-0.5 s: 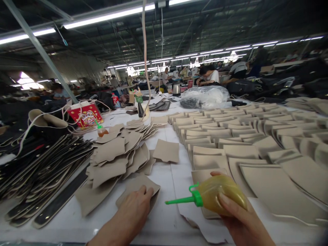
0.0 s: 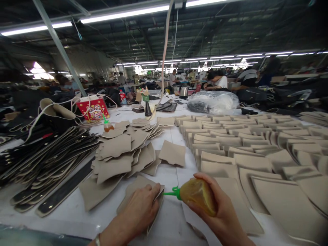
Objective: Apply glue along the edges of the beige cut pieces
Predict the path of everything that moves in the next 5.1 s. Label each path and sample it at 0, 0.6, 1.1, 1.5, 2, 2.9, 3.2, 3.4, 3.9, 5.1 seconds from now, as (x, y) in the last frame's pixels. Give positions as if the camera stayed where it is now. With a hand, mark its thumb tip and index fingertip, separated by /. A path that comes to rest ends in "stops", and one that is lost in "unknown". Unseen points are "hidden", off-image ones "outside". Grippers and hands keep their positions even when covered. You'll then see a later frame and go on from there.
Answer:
yellow glue bottle with green nozzle: (197, 195) (189, 191) (192, 189) (193, 192) (192, 201) (191, 216) (191, 217) (189, 222) (193, 201) (195, 200)
left hand: (153, 198)/(161, 187) (153, 200)/(162, 193) (154, 201)/(162, 193) (153, 202)/(161, 194) (153, 203)/(160, 192) (152, 204)/(158, 193) (152, 203)/(158, 192) (153, 204)/(158, 193) (152, 204)/(159, 192) (152, 203)/(160, 191)
right hand: (191, 199)/(197, 178) (184, 195)/(187, 176) (186, 191)/(191, 175) (186, 194)/(192, 177) (187, 200)/(191, 182) (186, 221)/(190, 197) (187, 221)/(190, 197) (185, 222)/(189, 197) (188, 206)/(193, 187) (191, 204)/(196, 186)

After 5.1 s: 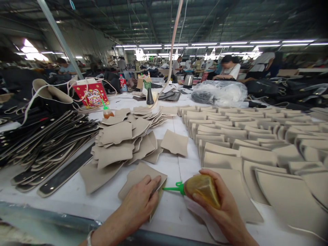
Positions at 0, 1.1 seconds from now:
yellow glue bottle with green nozzle: (200, 189) (200, 204)
right hand: (196, 193)/(201, 176) (195, 205)/(201, 186)

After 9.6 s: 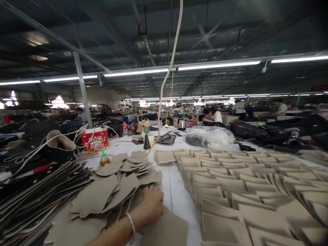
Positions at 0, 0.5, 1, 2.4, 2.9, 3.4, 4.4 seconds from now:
beige cut piece: (165, 228) outside outside outside outside outside outside
left hand: (160, 212)/(161, 206) outside outside outside outside outside outside

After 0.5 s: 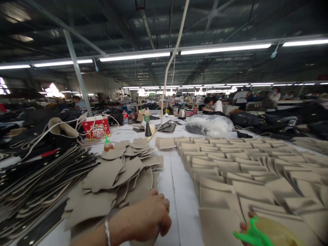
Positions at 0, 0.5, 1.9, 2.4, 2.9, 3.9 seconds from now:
yellow glue bottle with green nozzle: hidden (245, 240) hidden hidden (204, 219) (182, 214)
beige cut piece: (146, 232) (150, 226) (148, 225) (131, 229) (134, 229) (133, 227)
left hand: (153, 224)/(164, 241) outside/(158, 238) outside/(159, 245) (144, 244)/(145, 245) (146, 227)/(157, 224) (145, 226)/(155, 227)

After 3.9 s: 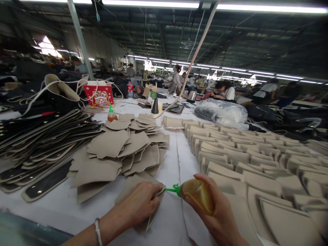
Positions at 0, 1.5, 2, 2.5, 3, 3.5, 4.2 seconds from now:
yellow glue bottle with green nozzle: (196, 195) (197, 209) (195, 223) (201, 214) (191, 219) (198, 205) (203, 207)
left hand: (154, 197)/(163, 199) (156, 198)/(164, 191) (158, 199)/(163, 190) (158, 199)/(163, 190) (158, 200)/(164, 188) (156, 198)/(166, 189) (156, 196)/(167, 189)
right hand: (189, 195)/(196, 178) (191, 213)/(194, 191) (192, 223)/(193, 197) (195, 217)/(197, 195) (193, 219)/(192, 195) (193, 206)/(196, 186) (196, 206)/(203, 189)

